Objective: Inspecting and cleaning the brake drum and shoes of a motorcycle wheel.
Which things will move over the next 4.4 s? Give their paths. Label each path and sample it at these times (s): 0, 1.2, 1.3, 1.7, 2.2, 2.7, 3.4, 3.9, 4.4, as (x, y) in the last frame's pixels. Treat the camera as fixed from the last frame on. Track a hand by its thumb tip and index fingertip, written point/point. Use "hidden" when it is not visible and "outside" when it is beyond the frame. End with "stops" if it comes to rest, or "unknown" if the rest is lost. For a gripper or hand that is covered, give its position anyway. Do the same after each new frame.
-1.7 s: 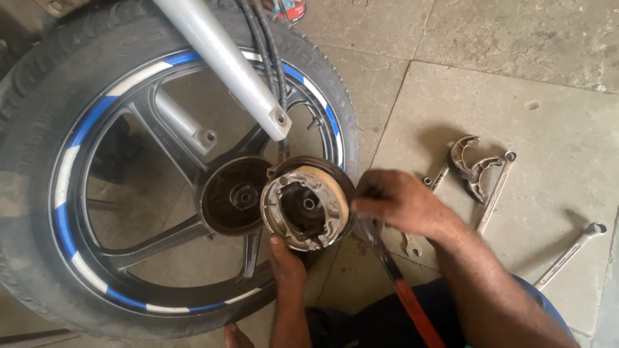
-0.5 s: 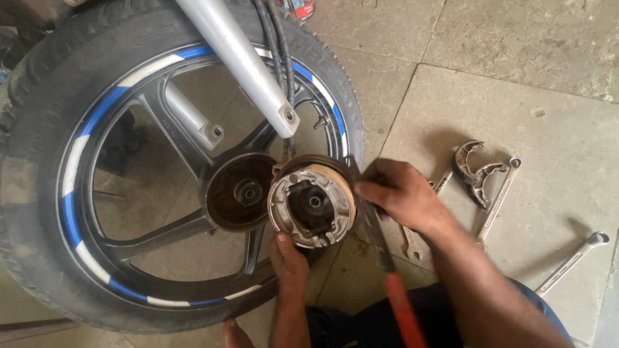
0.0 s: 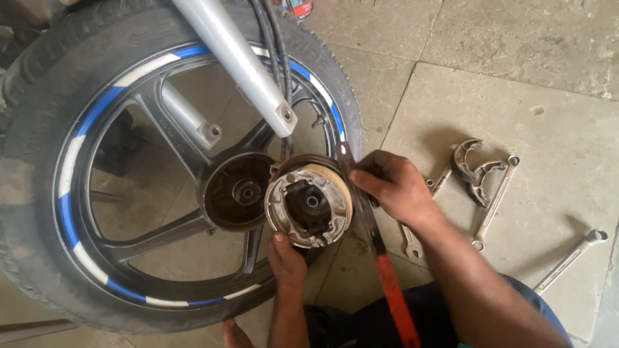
long hacksaw blade with red end: (379, 247) (404, 267) (386, 251) (401, 256) (393, 244) (390, 243) (379, 232) (379, 232) (390, 231)
left hand: (278, 233)/(292, 218) (277, 236)/(292, 221) (278, 233)/(294, 228) (277, 234)/(292, 216) (281, 233)/(284, 209) (280, 234)/(281, 208) (271, 236)/(286, 217) (272, 235)/(280, 208) (273, 236)/(283, 212)
right hand: (356, 178)/(359, 180) (362, 199)/(366, 201) (355, 182)/(360, 187) (357, 187)/(362, 194) (352, 170)/(356, 176) (350, 171)/(355, 176) (347, 176)/(347, 174) (345, 179)/(350, 160) (354, 207)/(343, 168)

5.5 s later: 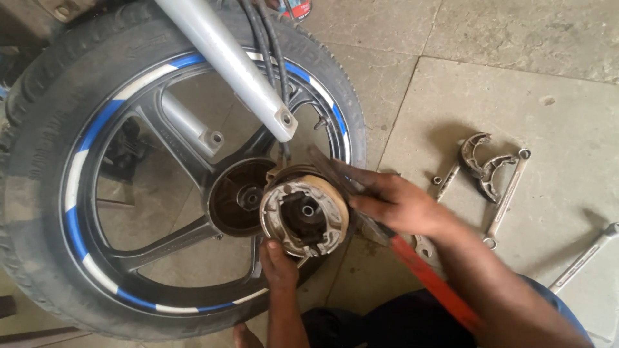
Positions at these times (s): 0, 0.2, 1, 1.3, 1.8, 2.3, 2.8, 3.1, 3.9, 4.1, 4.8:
long hacksaw blade with red end: (395, 239) (430, 250) (414, 255) (376, 241) (410, 247) (415, 247) (392, 242) (391, 241) (383, 237) (419, 262) (434, 272)
left hand: (272, 241)/(284, 226) (271, 242)/(286, 226) (276, 241)/(285, 223) (284, 239)/(286, 217) (282, 241)/(280, 214) (280, 243)/(286, 216) (280, 241)/(288, 219) (283, 241)/(294, 221) (279, 241)/(290, 219) stops
right hand: (356, 206)/(336, 168) (374, 218)/(348, 183) (360, 203)/(344, 164) (351, 196)/(343, 153) (364, 203)/(351, 164) (362, 209)/(345, 167) (358, 201)/(343, 162) (358, 203)/(347, 160) (360, 208)/(349, 164) (364, 221)/(349, 173) (375, 235)/(352, 184)

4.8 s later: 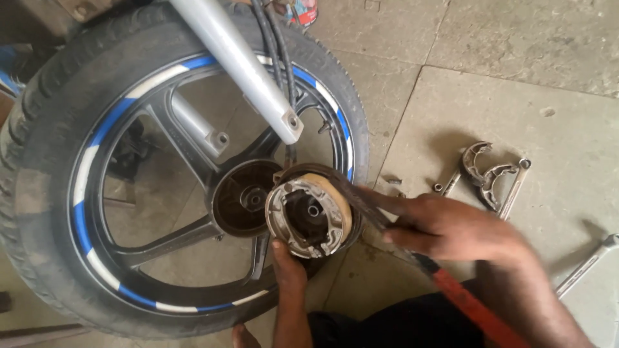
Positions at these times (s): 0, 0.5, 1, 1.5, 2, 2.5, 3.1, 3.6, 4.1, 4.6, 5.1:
round brake plate with brake shoes: (311, 212) (314, 209) (312, 211) (302, 211) (301, 207) (304, 205) (316, 207) (327, 201) (325, 204) (325, 207) (317, 206)
long hacksaw blade with red end: (434, 272) (416, 263) (381, 264) (336, 292) (323, 300) (321, 302) (344, 321) (347, 282) (347, 268) (353, 265) (352, 271)
left hand: (275, 241)/(289, 219) (278, 242)/(294, 221) (270, 241)/(293, 218) (263, 239)/(290, 217) (263, 238)/(296, 217) (262, 239)/(301, 214) (268, 240)/(298, 218) (282, 235)/(307, 231) (285, 242)/(312, 232) (285, 244)/(298, 228) (281, 244)/(294, 230)
right hand: (377, 234)/(355, 184) (365, 230)/(351, 183) (351, 234)/(348, 178) (326, 269)/(333, 198) (320, 279)/(336, 214) (318, 276)/(335, 218) (341, 282)/(359, 221) (353, 257)/(363, 213) (351, 251)/(376, 202) (358, 248)/(385, 203) (360, 249)/(381, 205)

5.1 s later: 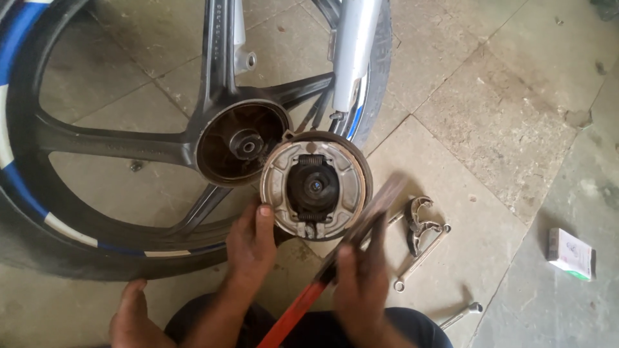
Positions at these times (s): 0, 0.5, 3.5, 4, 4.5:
round brake plate with brake shoes: (316, 187) (322, 189) (301, 201) (307, 200) (310, 196)
long hacksaw blade with red end: (331, 265) (343, 259) hidden hidden hidden
left hand: (268, 208)/(271, 199) (275, 211)/(270, 200) (277, 213)/(272, 207) stops
right hand: (352, 246)/(386, 213) (366, 234)/(396, 202) unknown

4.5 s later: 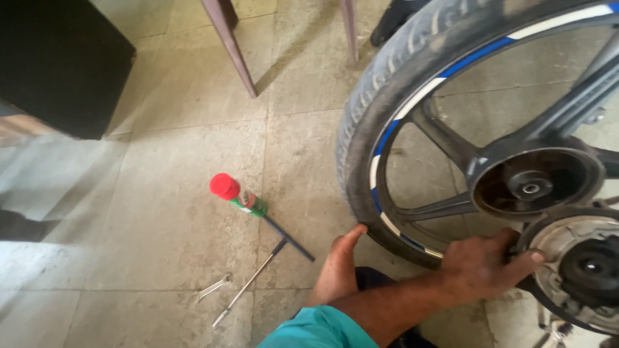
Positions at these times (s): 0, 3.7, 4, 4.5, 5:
round brake plate with brake shoes: (580, 269) (566, 261) (595, 272) (591, 271) (591, 269)
left hand: (539, 260)/(512, 248) (530, 262)/(504, 244) (550, 263)/(524, 243) (553, 267)/(522, 240) (551, 268)/(520, 240)
right hand: (583, 319)/(573, 323) outside outside outside outside

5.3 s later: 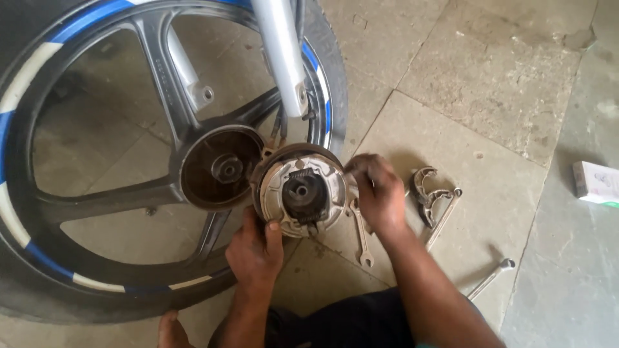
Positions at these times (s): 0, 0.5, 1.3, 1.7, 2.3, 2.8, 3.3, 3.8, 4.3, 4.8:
short pointed hacksaw blade piece: (349, 178) (352, 179) (353, 177) (355, 178) (352, 185) (356, 182) (357, 189) (354, 198) (357, 197) (354, 206)
right hand: (358, 167)/(350, 168) (357, 168)/(352, 169) (358, 174)/(355, 171) (356, 175)/(355, 175) (356, 185)/(356, 181) (357, 183)/(356, 181) (360, 189)/(357, 184) (360, 195)/(358, 192) (362, 201)/(361, 199) (360, 205)/(360, 203)

